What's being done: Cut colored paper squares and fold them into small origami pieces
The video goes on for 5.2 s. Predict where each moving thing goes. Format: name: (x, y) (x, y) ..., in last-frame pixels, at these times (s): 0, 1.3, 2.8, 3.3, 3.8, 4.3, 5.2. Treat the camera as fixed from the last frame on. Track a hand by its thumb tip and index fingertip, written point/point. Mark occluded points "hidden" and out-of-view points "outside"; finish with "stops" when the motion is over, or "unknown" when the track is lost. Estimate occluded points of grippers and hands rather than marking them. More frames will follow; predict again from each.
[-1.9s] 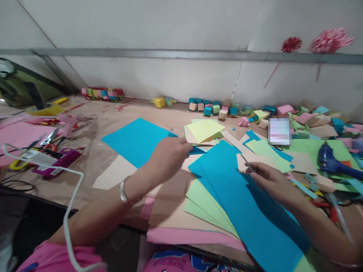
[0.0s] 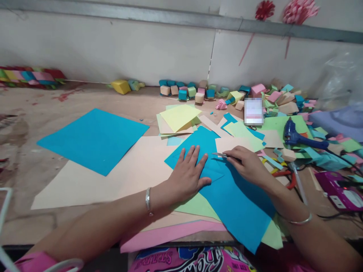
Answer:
small metal craft blade: (220, 155) (219, 159) (221, 166) (220, 168) (219, 168) (218, 170) (214, 171)
right hand: (227, 157)/(221, 155) (226, 159)/(218, 159) (228, 166)/(225, 169) (227, 168)/(227, 169) (227, 170)/(221, 170) (227, 173)/(224, 174) (222, 173)/(217, 176)

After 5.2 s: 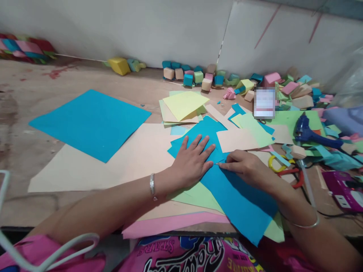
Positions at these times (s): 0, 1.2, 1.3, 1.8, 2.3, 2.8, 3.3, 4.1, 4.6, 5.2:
small metal craft blade: (219, 164) (216, 169) (214, 169) (217, 171) (217, 175) (234, 166) (237, 150) hidden hidden hidden
small blue paper square: (199, 150) (203, 148) (204, 147) (204, 148) (205, 148) (206, 148) (205, 143) (211, 171) stops
left hand: (215, 163)/(215, 146) (214, 173)/(219, 150) (212, 175)/(218, 151) (210, 174)/(216, 153) (212, 168)/(216, 152) (213, 164)/(217, 153) (209, 157)/(219, 155) (218, 157)/(209, 157) (206, 138)/(205, 141) (214, 149)/(209, 152)
right hand: (228, 166)/(221, 169) (223, 173)/(216, 172) (224, 172)/(216, 172) (226, 176)/(218, 176) (224, 181)/(218, 179) (245, 168)/(237, 171) (246, 150)/(241, 139) (228, 167)/(234, 173) (231, 163)/(240, 169) (229, 164)/(242, 170)

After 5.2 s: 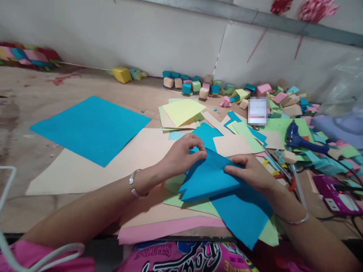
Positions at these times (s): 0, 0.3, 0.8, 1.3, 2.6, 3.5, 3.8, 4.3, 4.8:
small metal craft blade: hidden hidden hidden hidden hidden (213, 147) (210, 152) (205, 156) (203, 158)
small blue paper square: (209, 175) (214, 163) (213, 163) (215, 151) (183, 148) (179, 152) (178, 150) stops
small blue paper square: (204, 186) (202, 150) (196, 159) (152, 124) (146, 133) stops
left hand: (209, 154)/(205, 157) (171, 205)/(177, 176) (205, 156)/(199, 156) (143, 121)/(138, 115) (174, 144)/(170, 131) (185, 169)/(186, 166) (183, 166)/(193, 161) (183, 174)/(196, 168) (184, 170)/(194, 167)
right hand: (224, 168)/(236, 174) (229, 159)/(232, 165) (230, 153)/(231, 161) (235, 146)/(236, 155) (235, 151)/(233, 149) (227, 153)/(219, 147) (225, 156)/(217, 151) (222, 159)/(211, 155) (220, 161)/(208, 160)

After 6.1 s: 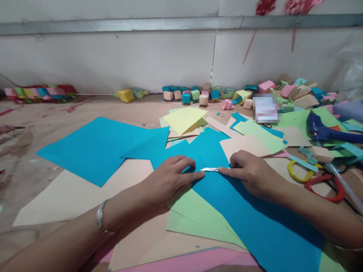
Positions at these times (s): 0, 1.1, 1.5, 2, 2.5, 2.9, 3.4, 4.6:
small metal craft blade: (210, 170) (210, 168) (210, 170) (210, 171) (211, 173) (204, 180) (208, 170) (212, 164)
left hand: (192, 184)/(206, 176) (192, 186)/(208, 176) (193, 182)/(208, 175) (195, 179)/(209, 175) (194, 179)/(208, 173) (193, 179)/(206, 171) (186, 180)/(200, 168) (193, 180)/(198, 163)
right hand: (230, 171)/(216, 170) (231, 169)/(218, 169) (231, 171)/(217, 171) (229, 174)/(215, 172) (228, 178)/(215, 174) (226, 183)/(213, 179) (230, 175)/(216, 174) (236, 166)/(219, 165)

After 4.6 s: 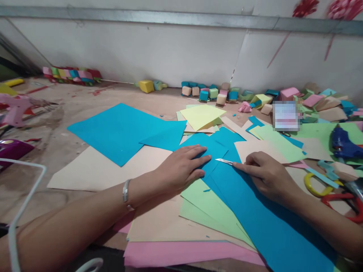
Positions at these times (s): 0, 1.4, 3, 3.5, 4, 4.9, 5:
small blue paper square: (205, 151) (205, 150) (205, 142) stops
small peach paper rectangle: (257, 150) (257, 150) (257, 150) (263, 134) (229, 182) (226, 168) (227, 167)
left hand: (206, 173)/(211, 159) (207, 173)/(211, 158) (202, 175)/(217, 173) (198, 165)/(212, 162) (216, 172)/(208, 181) (207, 165)/(201, 172) (208, 164)/(201, 175)
right hand: (250, 167)/(232, 164) (242, 176)/(227, 172) (304, 158)/(299, 156) (285, 149)/(281, 154) (252, 178)/(245, 179) (246, 164)/(248, 170) (249, 163)/(249, 168)

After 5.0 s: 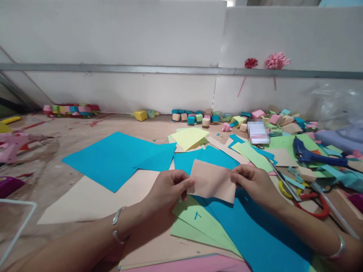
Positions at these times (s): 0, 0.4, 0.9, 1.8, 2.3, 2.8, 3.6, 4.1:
small blue paper square: (187, 159) (187, 159) (187, 159) (187, 159) (187, 159) (187, 159) (195, 166) (210, 182)
small peach paper rectangle: (212, 181) (215, 185) (207, 185) (214, 193) (216, 194) (247, 153) stops
left hand: (196, 180)/(191, 191) (195, 186)/(186, 195) (193, 176)/(187, 185) (196, 188)/(189, 197) (199, 191)/(194, 199) (190, 179)/(191, 170) (187, 179)/(188, 176) (193, 172)/(189, 184)
right hand: (230, 175)/(232, 181) (233, 175)/(234, 182) (225, 185)/(231, 189) (229, 172)/(224, 177) (226, 175)/(219, 172) (258, 150)/(260, 142) (234, 174)/(225, 164) (230, 178)/(232, 181)

